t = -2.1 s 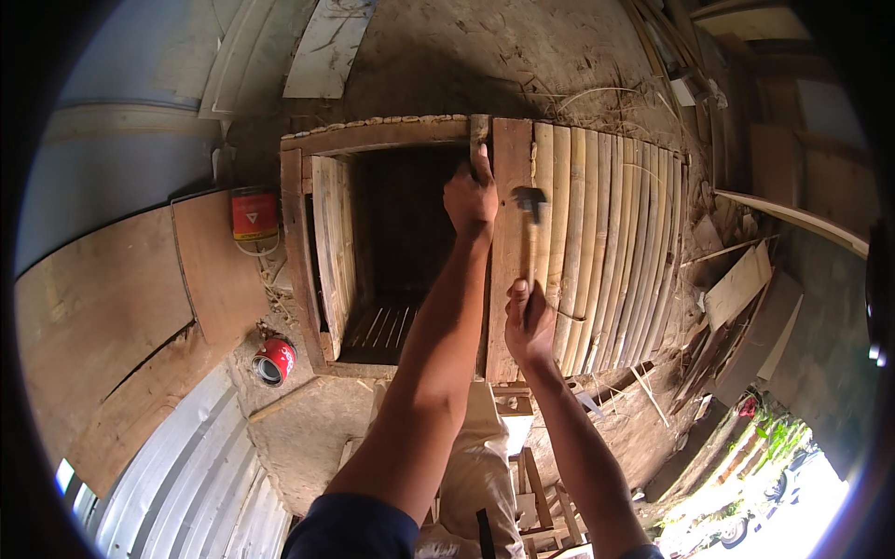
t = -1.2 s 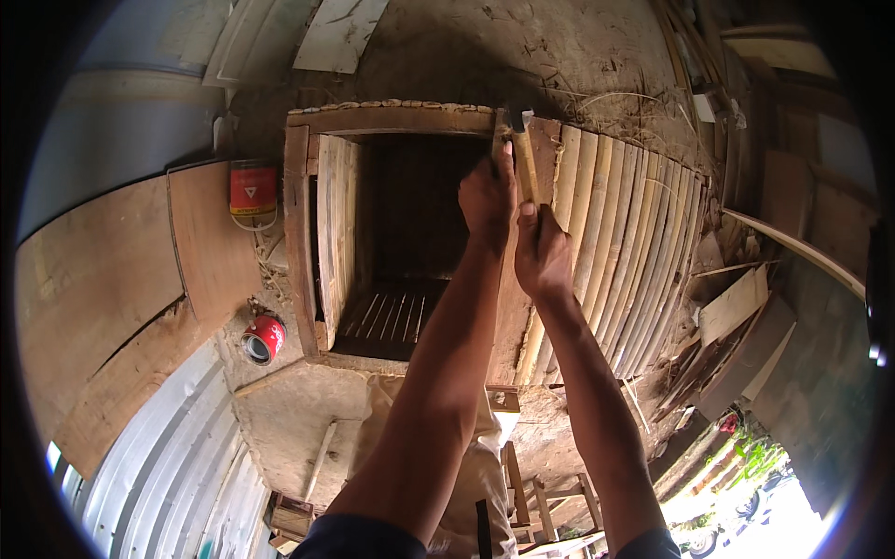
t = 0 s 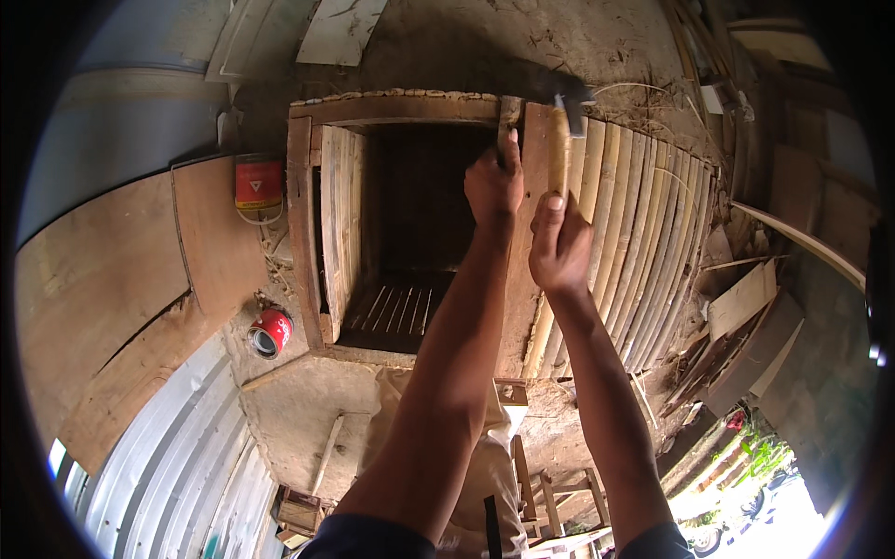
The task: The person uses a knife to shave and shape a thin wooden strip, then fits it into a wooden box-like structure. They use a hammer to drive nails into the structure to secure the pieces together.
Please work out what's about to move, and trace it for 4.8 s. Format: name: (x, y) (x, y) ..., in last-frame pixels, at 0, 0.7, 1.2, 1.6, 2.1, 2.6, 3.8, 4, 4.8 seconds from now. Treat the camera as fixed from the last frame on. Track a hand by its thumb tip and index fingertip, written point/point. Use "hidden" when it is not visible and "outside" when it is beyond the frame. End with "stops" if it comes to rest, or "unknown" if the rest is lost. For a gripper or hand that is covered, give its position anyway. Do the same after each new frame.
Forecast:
claw hammer with wooden handle: (559, 162) (541, 151) (553, 159) (554, 155) (542, 157) (565, 175) (543, 154) (551, 167) (548, 155)
left hand: (515, 134)/(506, 164) (515, 134)/(506, 161) (517, 135)/(508, 156) (516, 135)/(507, 159) (517, 132)/(507, 164) (514, 134)/(505, 160) (495, 134)/(501, 157) stops

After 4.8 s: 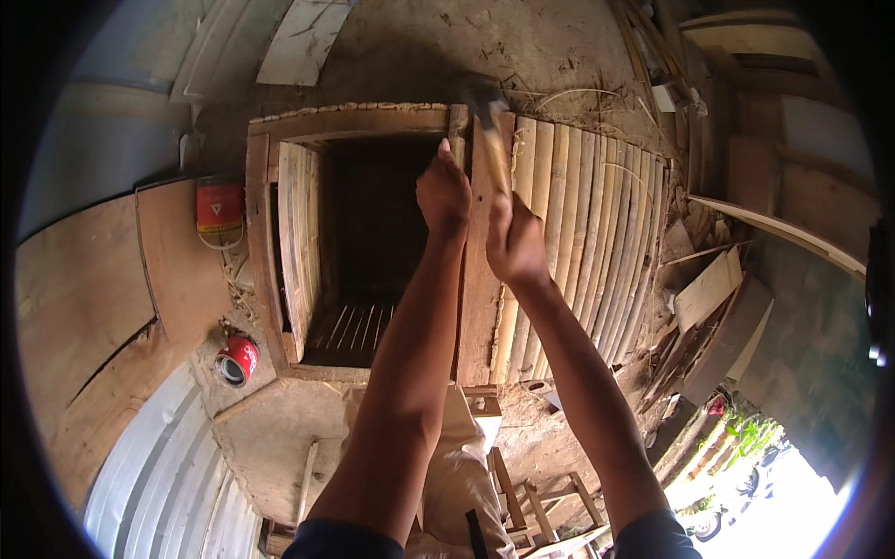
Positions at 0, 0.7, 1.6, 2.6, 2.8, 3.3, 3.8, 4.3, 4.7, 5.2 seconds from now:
claw hammer with wooden handle: (496, 158) (506, 141) (523, 146) (556, 166) (539, 161) (547, 179) (525, 412) (498, 408) (513, 410) (505, 412)
thin wooden strip: (457, 239) (457, 240) (456, 240) (457, 240) (455, 239) (447, 240) stops
left hand: (446, 144)/(456, 166) (442, 141)/(451, 166) (438, 143)/(447, 161) (445, 139)/(452, 158) (442, 138)/(450, 156) (444, 135)/(448, 156) (410, 261)/(425, 279) (459, 307)/(441, 308) (460, 312)/(426, 326) (461, 316)/(425, 332)
right hand: (499, 185)/(499, 209) (501, 180)/(498, 205) (506, 182)/(498, 204) (543, 197)/(523, 222) (534, 179)/(520, 211) (542, 220)/(515, 261) (519, 432)/(508, 448) (493, 436)/(484, 451) (506, 435)/(498, 451) (493, 437)/(486, 451)

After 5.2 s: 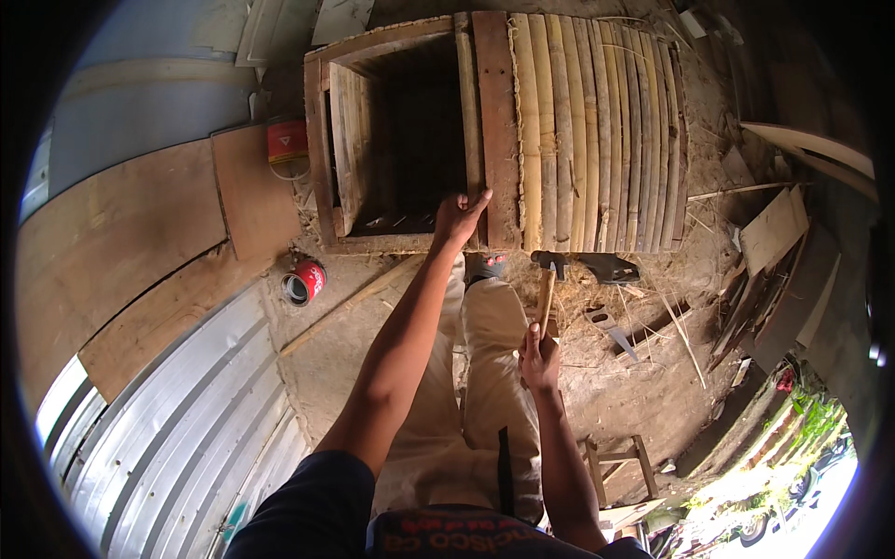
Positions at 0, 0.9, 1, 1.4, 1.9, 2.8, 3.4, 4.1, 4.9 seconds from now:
claw hammer with wooden handle: (545, 298) (487, 307) (484, 318) (495, 299) (499, 305) (493, 290) (501, 288) (616, 183) (605, 140)
thin wooden strip: (471, 123) (471, 137) (471, 137) (470, 145) (471, 147) (472, 143) (467, 122) (457, 127) (457, 127)
left hand: (495, 191)/(465, 212) (463, 129)/(463, 164) (470, 131)/(468, 169) (472, 139)/(471, 169) (472, 141)/(467, 170) (479, 154)/(458, 184) (475, 154)/(464, 185) (510, 87)/(476, 62) (519, 105)/(491, 73)
right hand: (532, 323)/(526, 345) (488, 332)/(493, 337) (488, 331)/(494, 329) (497, 323)/(508, 320) (503, 315)/(516, 306) (494, 316)/(510, 312) (508, 312)/(519, 308) (599, 217)/(605, 225) (653, 102)/(686, 106)

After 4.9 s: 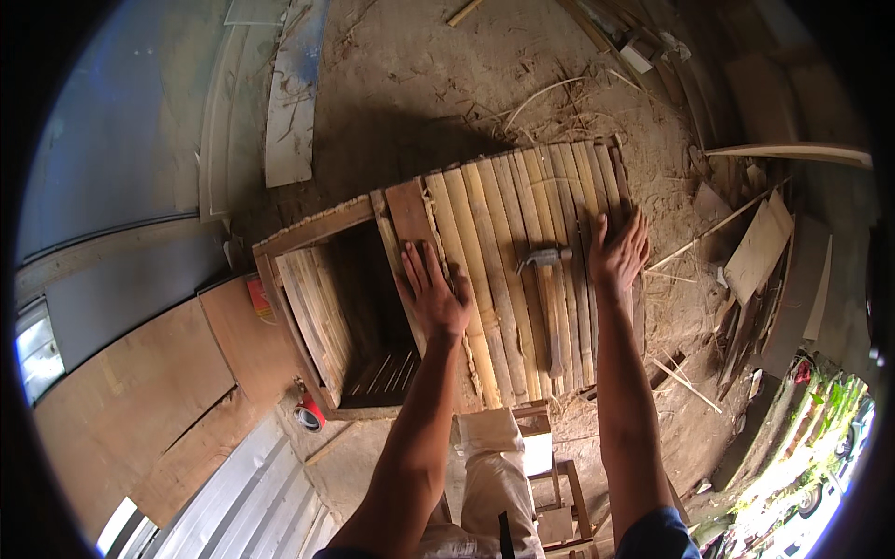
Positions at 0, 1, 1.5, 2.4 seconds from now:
left hand: (458, 271)/(424, 243) (465, 275)/(429, 248) (461, 268)/(425, 241) (409, 410)/(412, 399)
right hand: (600, 216)/(638, 203) (602, 220)/(635, 213) (606, 221)/(636, 213) (526, 460)/(536, 457)

